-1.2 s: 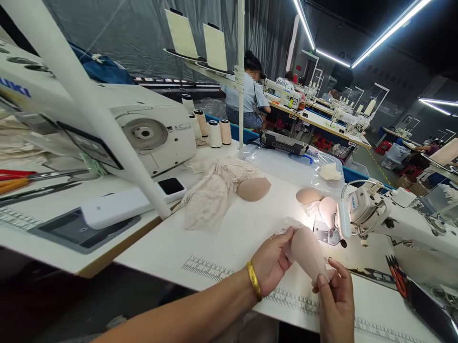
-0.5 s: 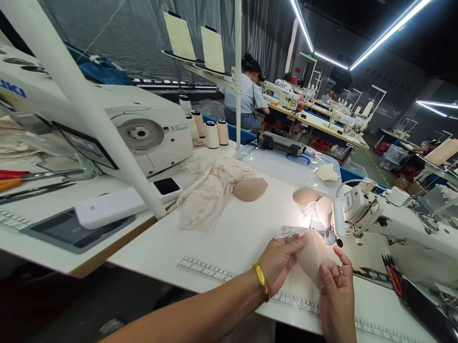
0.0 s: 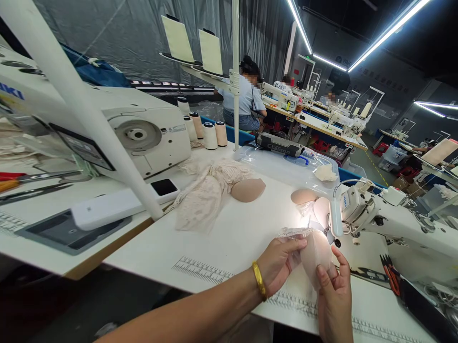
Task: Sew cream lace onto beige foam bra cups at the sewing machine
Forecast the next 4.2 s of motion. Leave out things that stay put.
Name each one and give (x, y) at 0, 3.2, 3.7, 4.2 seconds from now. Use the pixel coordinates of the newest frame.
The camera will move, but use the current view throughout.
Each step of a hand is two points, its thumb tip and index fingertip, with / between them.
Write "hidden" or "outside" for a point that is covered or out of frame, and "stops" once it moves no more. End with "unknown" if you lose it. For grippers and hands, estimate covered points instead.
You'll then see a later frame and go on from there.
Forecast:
beige foam cup with cream lace: (314, 255) hidden hidden (321, 268)

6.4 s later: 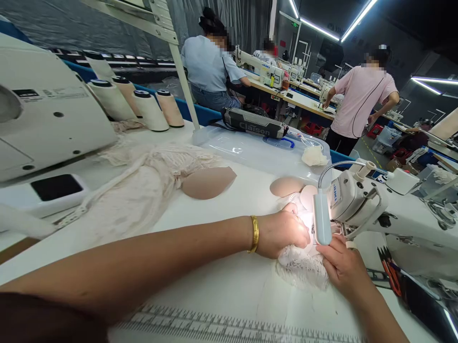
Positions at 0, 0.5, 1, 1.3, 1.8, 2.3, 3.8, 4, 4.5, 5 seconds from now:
beige foam cup with cream lace: (304, 257) (308, 248) (306, 247) (307, 250) (304, 238) (309, 248) (309, 246) (309, 246) (310, 243) (307, 231)
left hand: (291, 249)/(287, 249) (299, 246)/(299, 245) unknown
right hand: (329, 255)/(315, 254) (336, 242)/(326, 237) (337, 245)/(327, 239) (335, 246)/(325, 241) (314, 263)/(310, 245) (341, 247)/(325, 243) (332, 242)/(325, 235) (333, 242)/(326, 234) (332, 243)/(324, 236) (322, 256)/(313, 254)

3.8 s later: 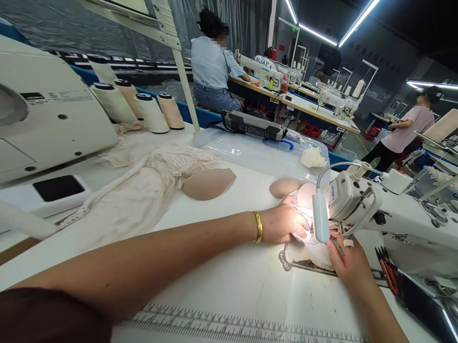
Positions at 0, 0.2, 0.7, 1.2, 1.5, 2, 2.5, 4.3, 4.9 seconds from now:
beige foam cup with cream lace: (308, 246) (308, 246) (309, 243) (306, 231) (305, 228) (306, 215) (303, 210) hidden (271, 224)
beige foam cup with cream lace: (306, 196) (306, 196) (306, 196) (306, 196) (306, 196) (306, 196) (303, 185) hidden (202, 227)
left hand: (294, 232)/(298, 243) (293, 234)/(300, 245) (293, 234)/(305, 242) (297, 247)/(294, 249) (299, 247)/(292, 251) (304, 231)/(300, 235) (305, 182)/(305, 187) unknown
right hand: (331, 242)/(324, 235) (331, 242)/(325, 234) (331, 242)/(323, 236) (321, 256)/(312, 253) (319, 257)/(310, 255) (321, 247)/(313, 241) (322, 246)/(313, 242) (322, 246)/(315, 243) (295, 270)/(282, 260)

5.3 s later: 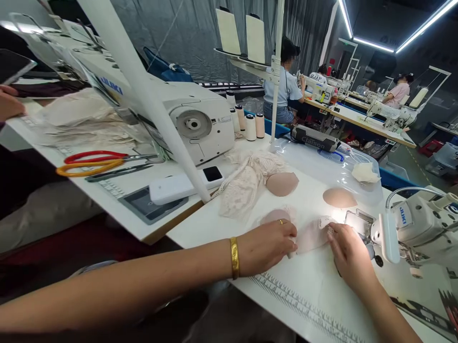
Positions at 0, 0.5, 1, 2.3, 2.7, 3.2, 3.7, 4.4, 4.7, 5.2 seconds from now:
beige foam cup with cream lace: (310, 236) (310, 238) (330, 295) (324, 313) (324, 313) (326, 314) (327, 288) (325, 308) (325, 300) (325, 304)
beige foam cup with cream lace: (276, 220) (321, 242) stops
small black thread snips: hidden hidden hidden (347, 294) (346, 291) (343, 285) (373, 308) (353, 295) (375, 292) (361, 298)
left hand: (283, 252)/(290, 258) (282, 235)/(286, 243) (337, 298)/(325, 263) (330, 280)/(329, 275) (326, 281)/(329, 279) (328, 282)/(332, 286) (326, 264)/(321, 264) (330, 289)/(331, 295) (330, 276)/(323, 281) (333, 281)/(331, 283)
right hand: (329, 236)/(324, 227) (329, 239)/(332, 235) (339, 266)/(334, 262) (346, 298)/(342, 280) (342, 295)/(342, 277) (345, 296)/(338, 285) (355, 295)/(353, 293) (348, 281)/(349, 289) (363, 279)/(363, 276) (347, 284)/(346, 292)

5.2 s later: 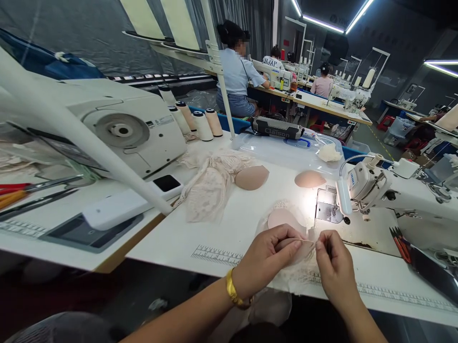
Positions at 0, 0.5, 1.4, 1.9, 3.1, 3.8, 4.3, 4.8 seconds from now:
beige foam cup with cream lace: (301, 263) (301, 263) (304, 276) (305, 282) (302, 266) (300, 264) (299, 268) (298, 273)
small black thread snips: (328, 250) (335, 254) (336, 258) (340, 259) (334, 255) (324, 254) (327, 253) (328, 245)
left hand: (303, 243)/(304, 247) (302, 243)/(303, 247) (313, 261)/(323, 236) (311, 255)/(303, 251) (309, 230)/(304, 233) (306, 247)/(300, 247) (305, 250)/(298, 249) (305, 256)/(295, 252)
right hand: (317, 243)/(318, 250) (321, 247)/(320, 244) (327, 251)/(323, 259) (331, 256)/(330, 266) (314, 248)/(319, 243) (315, 245)/(312, 249) (316, 247)/(315, 250) (320, 238)/(319, 248)

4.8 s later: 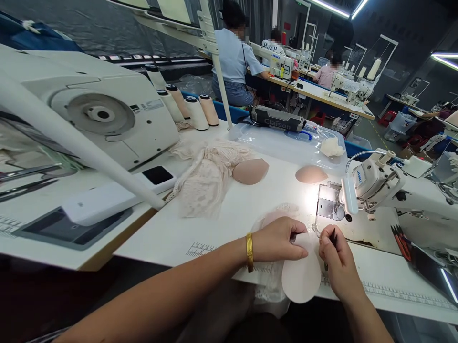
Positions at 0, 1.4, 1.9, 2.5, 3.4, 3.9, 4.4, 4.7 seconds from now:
beige foam cup with cream lace: (300, 273) (287, 258) (289, 263) (287, 263) (287, 267) (285, 266) (289, 270) (277, 269)
small black thread snips: (331, 245) (336, 247) (323, 254) (332, 249) (330, 236) (328, 253) (331, 266) (334, 238)
left hand: (307, 256)/(297, 252) (303, 240)/(296, 247) (306, 246)/(303, 252) (303, 242)/(299, 250) (301, 248)/(298, 257) (301, 246)/(298, 254) (300, 250)/(300, 256) (292, 246)/(289, 252)
right hand: (323, 238)/(322, 247) (324, 238)/(324, 239) (314, 242)/(313, 248) (326, 235)/(324, 241) (329, 234)/(327, 242) (315, 247)/(310, 245) (319, 264)/(314, 268) (342, 242)/(339, 244)

